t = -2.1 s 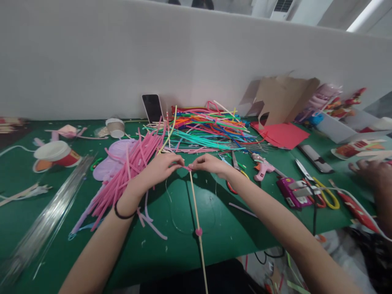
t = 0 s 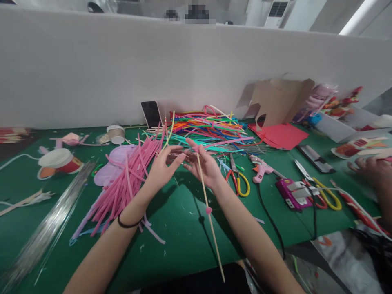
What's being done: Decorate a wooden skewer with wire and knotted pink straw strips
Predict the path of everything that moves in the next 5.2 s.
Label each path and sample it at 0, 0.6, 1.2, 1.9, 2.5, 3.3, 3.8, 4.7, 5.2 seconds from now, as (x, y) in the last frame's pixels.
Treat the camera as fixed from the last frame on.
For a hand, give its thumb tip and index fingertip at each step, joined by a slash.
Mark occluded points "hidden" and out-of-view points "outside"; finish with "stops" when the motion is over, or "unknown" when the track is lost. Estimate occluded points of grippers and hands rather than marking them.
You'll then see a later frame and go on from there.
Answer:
wooden skewer with wire loops and pink knots: (209, 212) (196, 231) (204, 233) (210, 226) (200, 237) (200, 240) (200, 242) (194, 240) (194, 240)
pink straw strip: (192, 145) (222, 154) (208, 147) (212, 145) (191, 141) (212, 179) (187, 223) (196, 213) (196, 213)
scissors with red and yellow handles: (235, 175) (235, 175) (235, 175) (235, 175) (235, 175) (235, 175) (235, 175) (225, 178) (237, 193)
left hand: (185, 156)/(183, 149) (187, 168)/(185, 171) (189, 174)/(186, 179) (188, 171)/(188, 174) (188, 176)/(187, 179) (190, 177)/(189, 179) (191, 176)/(187, 180) (181, 176)/(182, 175) (180, 174)/(182, 174)
right hand: (198, 144)/(185, 143) (191, 167)/(190, 168) (193, 168)/(192, 170) (197, 163)/(193, 166) (187, 165)/(190, 171) (190, 175)/(189, 176) (193, 186)/(186, 180) (229, 194)/(225, 176) (218, 199)/(225, 189)

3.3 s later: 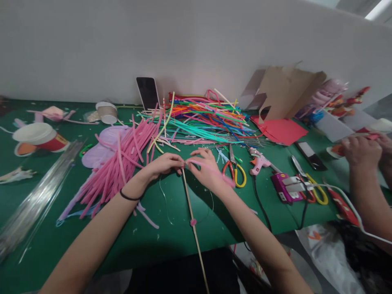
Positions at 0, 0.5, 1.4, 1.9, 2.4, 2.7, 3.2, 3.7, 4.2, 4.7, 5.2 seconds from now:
pink straw strip: (209, 168) (181, 210) (191, 203) (190, 203) (191, 201) (191, 201) (191, 204) (175, 210) (189, 206) (184, 207) (181, 202)
scissors with red and yellow handles: (233, 167) (233, 167) (224, 168) (237, 183) (240, 171) (222, 173) (221, 164) (214, 159) (211, 156) (208, 155) (204, 155)
left hand: (187, 165)/(186, 167) (188, 164)/(184, 168) (178, 163)/(178, 162) (177, 161)/(178, 161) (176, 161)/(178, 161) (176, 162)/(178, 161) (177, 163)/(179, 162) (176, 163)/(179, 162) (175, 163)/(177, 161) stops
right hand: (188, 163)/(186, 164) (190, 174)/(183, 168) (227, 185)/(223, 167) (216, 189)/(224, 179) (225, 176)/(229, 167) (211, 193)/(220, 170) (227, 162)/(218, 154) (217, 160)/(210, 148) (209, 161)/(206, 146) (205, 162)/(205, 146) (202, 161)/(209, 150)

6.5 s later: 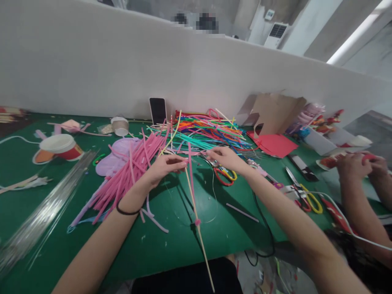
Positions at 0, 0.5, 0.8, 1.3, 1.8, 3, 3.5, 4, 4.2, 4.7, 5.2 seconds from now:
wooden skewer with wire loops and pink knots: (198, 225) (184, 209) (183, 190) (189, 114) (217, 123) (286, 87) (286, 89) (281, 85) (281, 86) (245, 116) (248, 114)
pink straw strip: (192, 181) (215, 156) (209, 187) stops
scissors with red and yellow handles: (218, 168) (244, 161) stops
left hand: (188, 165)/(189, 163) (191, 151)/(187, 150) (176, 132)/(171, 128) (161, 113)/(151, 104) (186, 126)/(179, 123) (199, 136)/(197, 133) (198, 135)/(197, 133) (196, 137)/(196, 135) (196, 135)/(195, 135) (194, 133)/(195, 123) (191, 137)/(198, 128)
right hand: (208, 157)/(205, 158) (211, 119)/(207, 124) (213, 122)/(211, 121) (181, 140)/(176, 157) (205, 119)/(197, 124) (223, 115)/(214, 126) (222, 116)/(212, 126) (218, 118)/(210, 128) (219, 117)/(209, 128) (218, 117)/(210, 122) (217, 117)/(211, 123)

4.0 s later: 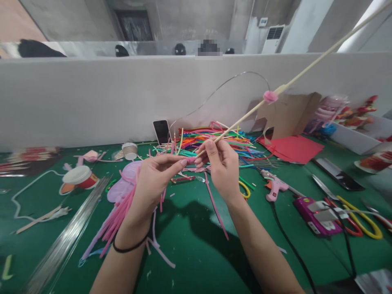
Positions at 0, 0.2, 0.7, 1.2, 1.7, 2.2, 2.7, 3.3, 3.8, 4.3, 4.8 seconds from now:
wooden skewer with wire loops and pink knots: (271, 96) (272, 97) (237, 133) (238, 132) (240, 132) (248, 130) (232, 133) (205, 156) (197, 227) (196, 216) (193, 202)
left hand: (190, 161)/(190, 159) (189, 159)/(189, 158) (185, 159)/(184, 149) (182, 163)/(184, 156) (181, 163)/(185, 157) (188, 160)/(185, 148) (186, 156)/(185, 155) (162, 151)/(161, 153) (175, 169)/(170, 174) (164, 160)/(176, 164) (196, 199)/(195, 196)
right hand: (207, 141)/(201, 151) (208, 140)/(201, 151) (209, 138)/(201, 145) (207, 140)/(200, 147) (207, 141)/(200, 149) (208, 137)/(200, 144) (199, 141)/(194, 147) (224, 201)/(210, 196) (214, 188)/(209, 185) (213, 190)/(207, 184) (214, 188)/(212, 181)

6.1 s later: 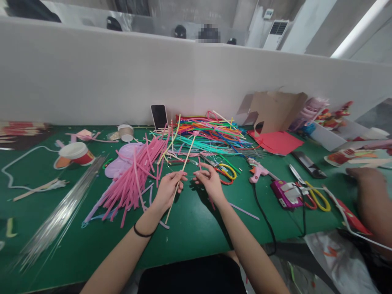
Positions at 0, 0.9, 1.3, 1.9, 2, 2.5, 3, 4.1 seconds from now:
wooden skewer with wire loops and pink knots: (181, 176) (183, 178) (182, 178) (183, 178) (183, 178) (182, 178) (174, 166) (182, 172)
left hand: (186, 172)/(187, 174) (187, 174)/(188, 178) (186, 175)/(188, 178) (187, 176)/(188, 179) (187, 176)/(187, 179) (185, 175)/(187, 178) (175, 169)/(176, 163) (185, 173)/(183, 174)
right hand: (196, 173)/(200, 165) (205, 168)/(215, 152) (203, 171)/(219, 152) (200, 177)/(219, 152) (200, 177)/(219, 152) (201, 175)/(218, 152) (210, 164)/(210, 157) (202, 170)/(217, 152)

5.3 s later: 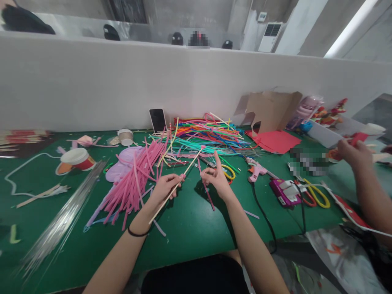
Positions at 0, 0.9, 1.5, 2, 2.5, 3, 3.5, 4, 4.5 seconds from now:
wooden skewer with wire loops and pink knots: (179, 181) (179, 177) (178, 177) (179, 176) (175, 186) (189, 218) (188, 221) (184, 220) (191, 215)
pink straw strip: (206, 188) (206, 188) (206, 188) (208, 194) (226, 161) (222, 170) (214, 173) (220, 166) (218, 165)
left hand: (185, 177)/(183, 182) (183, 175)/(181, 177) (183, 174)/(181, 177) (182, 173)/(180, 177) (180, 183)/(174, 187) (187, 185)/(187, 187) (186, 177)/(187, 176) (191, 180)/(186, 188) (190, 175)/(189, 181)
right hand: (202, 174)/(216, 152) (252, 181)/(254, 178) (249, 178)/(253, 172) (201, 172)/(202, 171) (225, 153)/(223, 151) (208, 169)/(207, 171) (202, 175)/(200, 177) (216, 158)/(215, 159) (215, 158)/(213, 158)

